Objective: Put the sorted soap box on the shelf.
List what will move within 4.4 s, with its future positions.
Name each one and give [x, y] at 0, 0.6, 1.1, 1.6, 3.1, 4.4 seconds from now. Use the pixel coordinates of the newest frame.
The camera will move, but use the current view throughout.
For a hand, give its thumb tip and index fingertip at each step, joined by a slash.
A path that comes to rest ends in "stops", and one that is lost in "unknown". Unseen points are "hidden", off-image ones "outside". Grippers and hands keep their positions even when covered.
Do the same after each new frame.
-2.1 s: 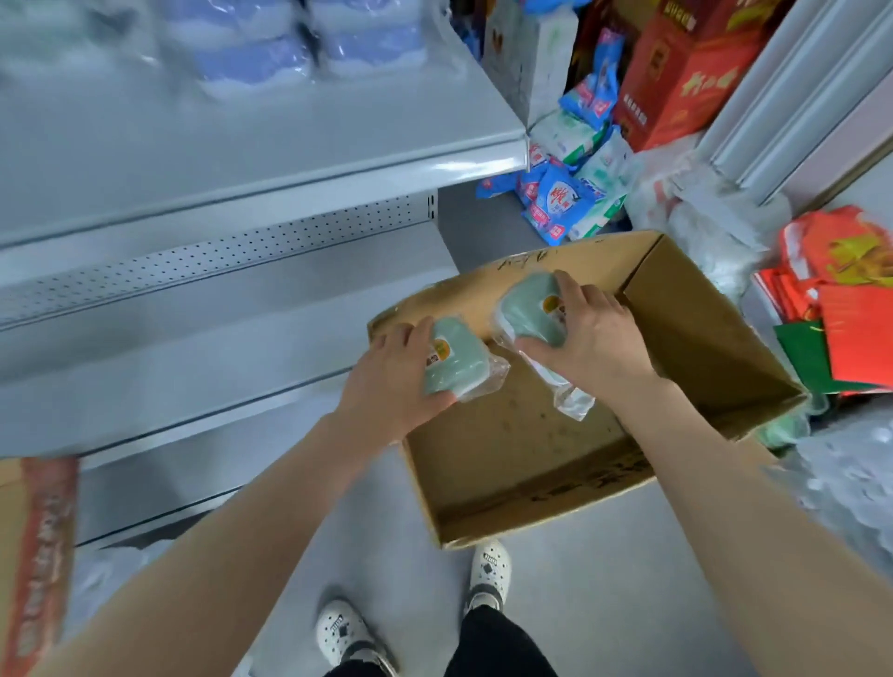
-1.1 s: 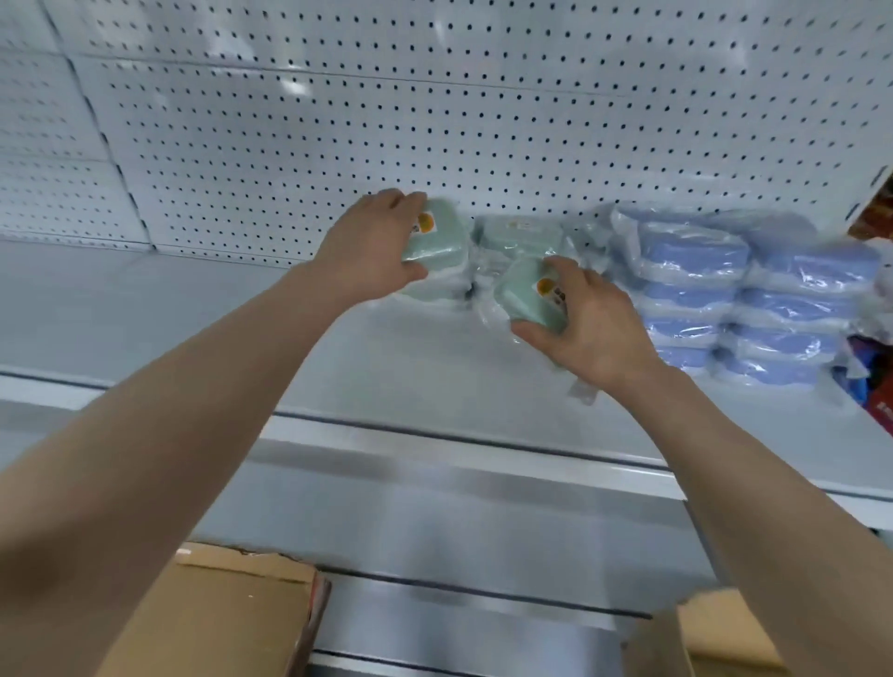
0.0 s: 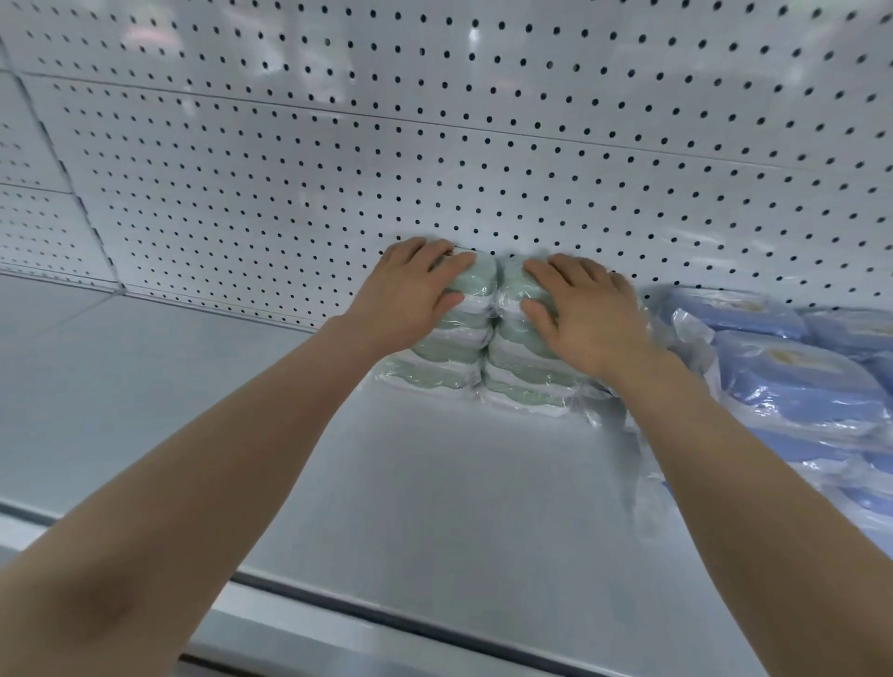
green soap box: [460, 276] [441, 271] stops
left hand: [457, 292]/[457, 260] [421, 337]/[425, 305] outside outside outside outside
right hand: [530, 299]/[532, 270] [523, 333]/[535, 293] outside/[221, 623] outside outside outside

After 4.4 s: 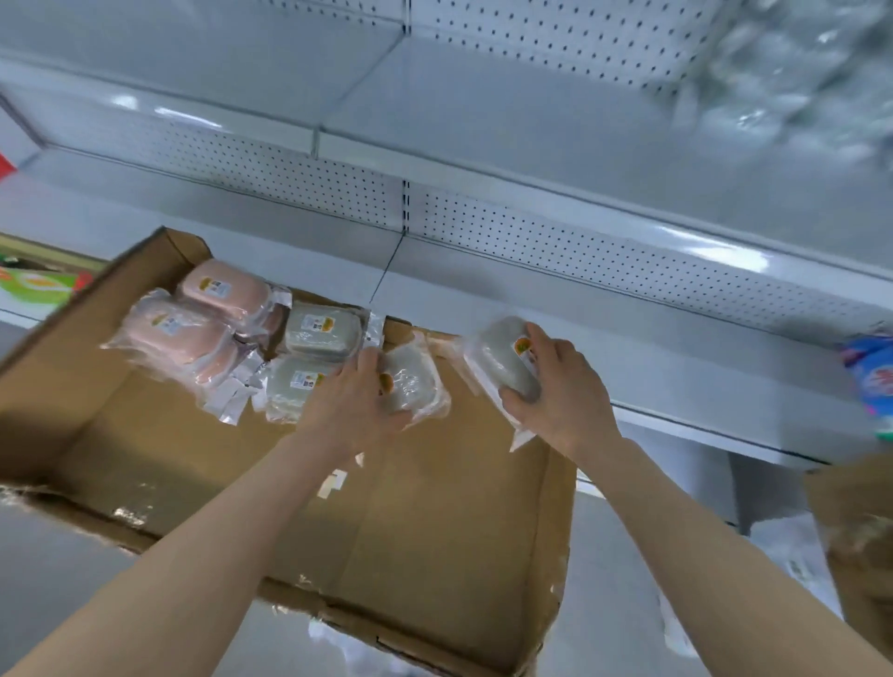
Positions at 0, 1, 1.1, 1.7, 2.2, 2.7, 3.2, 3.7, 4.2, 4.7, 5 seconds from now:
gray soap box: [406, 380] [529, 72] [535, 65] [541, 48] [529, 50] stops
gray soap box: [505, 359] [618, 70] [615, 64] [595, 54] [606, 57] stops
gray soap box: [300, 384] [300, 384] [300, 384] [300, 384] [300, 384] [300, 384] [300, 384] [316, 383] [356, 436] [376, 465] [368, 428]
gray soap box: [324, 331] [324, 331] [324, 331] [324, 331] [324, 331] [324, 331] [324, 331] [320, 324] [443, 431] [446, 438] [451, 410]
left hand: [413, 410]/[385, 359] [531, 87]/[530, 35] [535, 78]/[537, 36] [534, 57]/[540, 36] [536, 79]/[542, 50] [429, 172]/[435, 141] [279, 408]/[286, 367] [299, 411]/[306, 352] [345, 469]/[346, 408] [383, 496]/[373, 433] [367, 463]/[357, 399]
right hand: [504, 390]/[527, 327] [622, 96]/[636, 52] [620, 88]/[632, 46] [600, 65]/[598, 54] [607, 67]/[610, 54] [526, 180]/[532, 148] [362, 366]/[358, 330] [326, 350]/[329, 302] [446, 458]/[463, 411] [445, 467]/[464, 409] [445, 445]/[473, 389]

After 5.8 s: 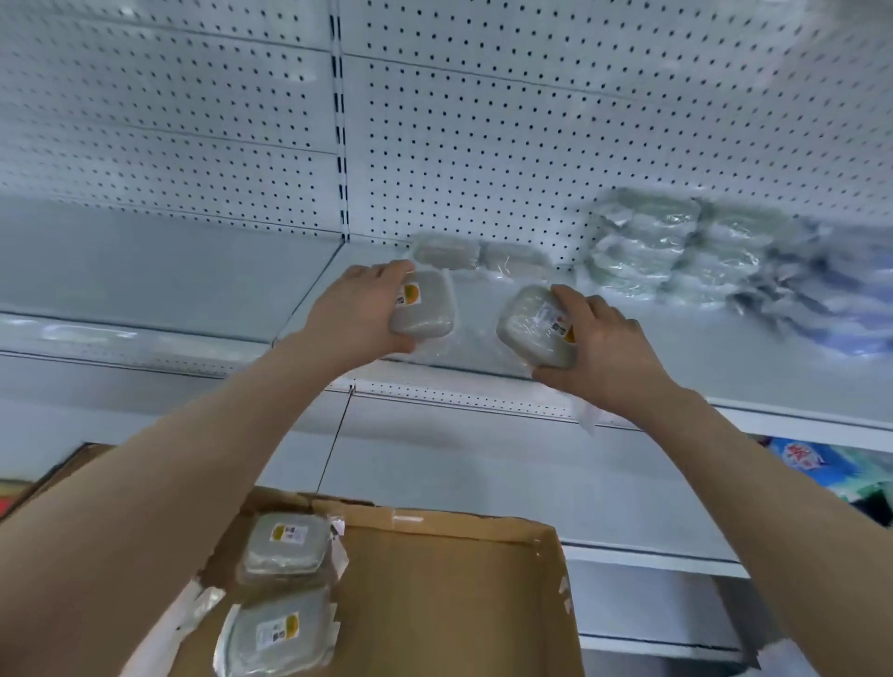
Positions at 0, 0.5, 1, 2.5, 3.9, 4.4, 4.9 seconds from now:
gray soap box: [421, 304] [461, 221] [459, 229] [454, 235] stops
gray soap box: [540, 327] [534, 253] [512, 236] [519, 243] stops
gray soap box: [279, 635] [279, 635] [279, 635] [279, 635] [286, 599] [336, 644] [547, 533]
gray soap box: [287, 543] [287, 543] [287, 543] [287, 543] [386, 632] [449, 604] [619, 457]
left hand: [415, 348]/[411, 265] [451, 251]/[453, 204] [442, 249]/[455, 221] [234, 528]/[239, 490] [278, 642]/[258, 588] outside/[298, 618] [539, 585]/[484, 496]
right hand: [536, 375]/[556, 292] [532, 284]/[547, 229] [520, 251]/[512, 224] [370, 520]/[368, 478] [408, 632]/[362, 595] [445, 648]/[463, 570] [649, 511]/[636, 433]

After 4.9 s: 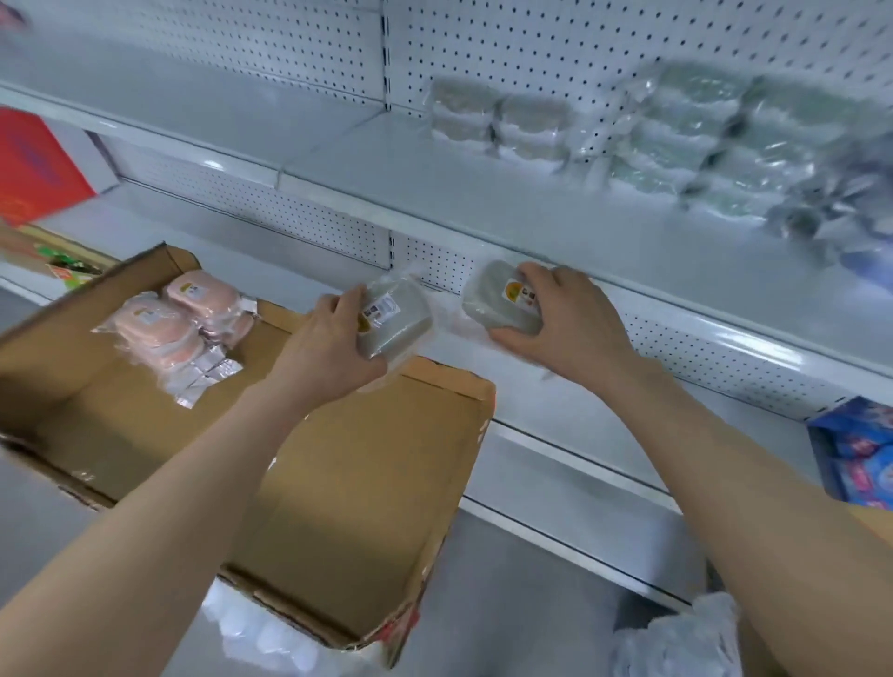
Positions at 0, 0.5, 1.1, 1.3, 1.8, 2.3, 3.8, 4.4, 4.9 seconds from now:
gray soap box: [392, 317] [456, 139] [474, 69] [477, 66] [480, 68] [471, 70] stops
gray soap box: [504, 297] [569, 155] [542, 67] [532, 62] [525, 81] stops
pink soap box: [152, 322] [152, 322] [152, 322] [152, 322] [152, 322] [152, 322] [152, 322] [152, 322] [182, 335]
left hand: [384, 360]/[364, 288] [452, 182]/[426, 113] [455, 92]/[459, 30] [455, 71]/[468, 43] [443, 75]/[469, 40] [465, 80]/[478, 51] [81, 485]/[94, 453] [69, 370]/[81, 334] [129, 337]/[157, 302]
right hand: [494, 332]/[520, 275] [551, 184]/[580, 137] [536, 85]/[552, 56] [531, 75]/[547, 47] [526, 87]/[536, 77] [530, 78]/[541, 64] [203, 444]/[218, 404] [164, 346]/[180, 321] [188, 304]/[214, 277]

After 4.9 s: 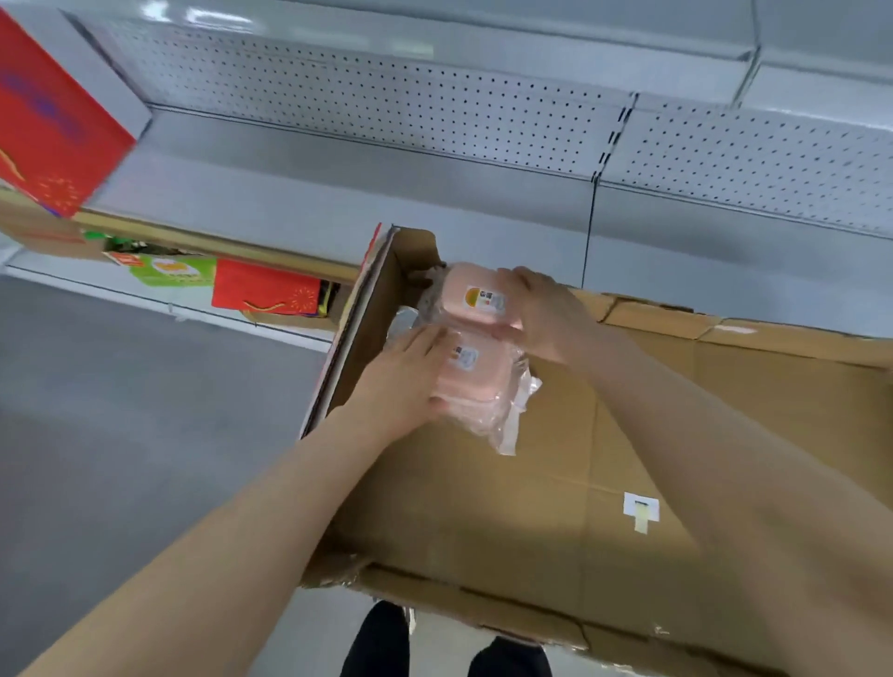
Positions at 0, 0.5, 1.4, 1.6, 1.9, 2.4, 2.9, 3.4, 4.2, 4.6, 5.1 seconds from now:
pink soap box: [467, 364] [496, 401] [501, 487] [504, 455] [476, 312] outside outside outside outside stops
pink soap box: [481, 296] [617, 431] [621, 482] [632, 453] [673, 302] outside outside outside outside stops
left hand: [439, 399]/[450, 334] [468, 431]/[486, 361] [487, 530]/[502, 458] [487, 506]/[496, 432] [469, 397]/[450, 260] outside outside outside outside [472, 161]/[492, 120] [441, 406]/[456, 356]
right hand: [493, 327]/[503, 274] [609, 467]/[662, 432] [615, 515]/[657, 467] [618, 484]/[670, 432] [635, 356]/[723, 277] outside outside outside outside [630, 173]/[649, 121] [482, 321]/[491, 270]

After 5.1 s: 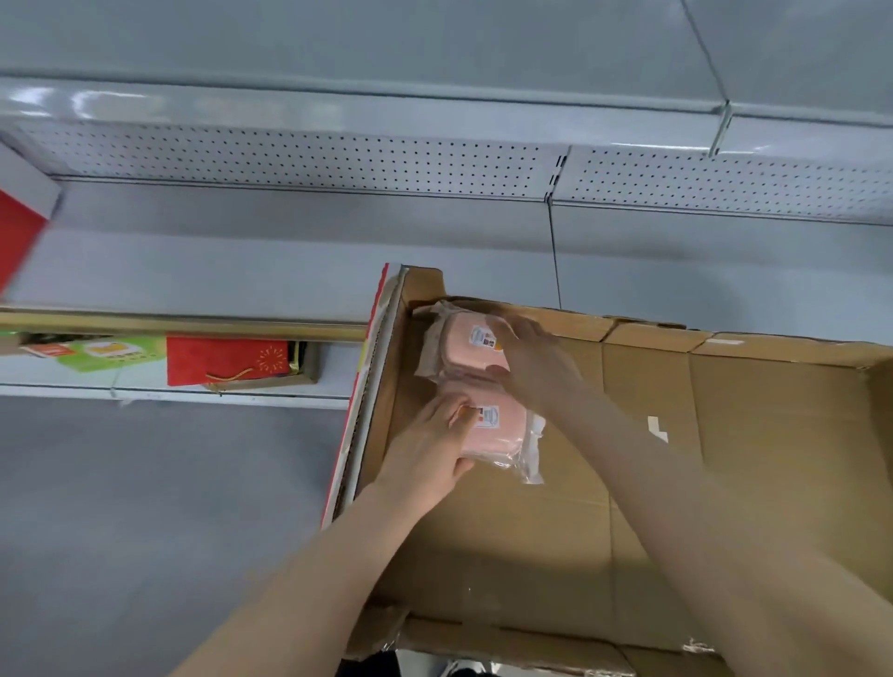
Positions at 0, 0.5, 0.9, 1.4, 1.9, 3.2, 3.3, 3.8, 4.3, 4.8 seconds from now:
pink soap box: [486, 422] [490, 434] [491, 474] [521, 520] [521, 532] outside outside outside outside outside
pink soap box: [477, 343] [599, 383] [582, 486] [598, 502] [610, 495] outside outside outside outside outside
left hand: [470, 465]/[476, 411] [473, 460]/[484, 388] [481, 522]/[484, 446] [495, 559]/[497, 481] [494, 569]/[527, 507] outside outside outside outside outside
right hand: [492, 369]/[491, 317] [588, 401]/[625, 363] [596, 486]/[619, 460] [596, 525]/[628, 478] [623, 533]/[639, 470] outside outside outside outside outside

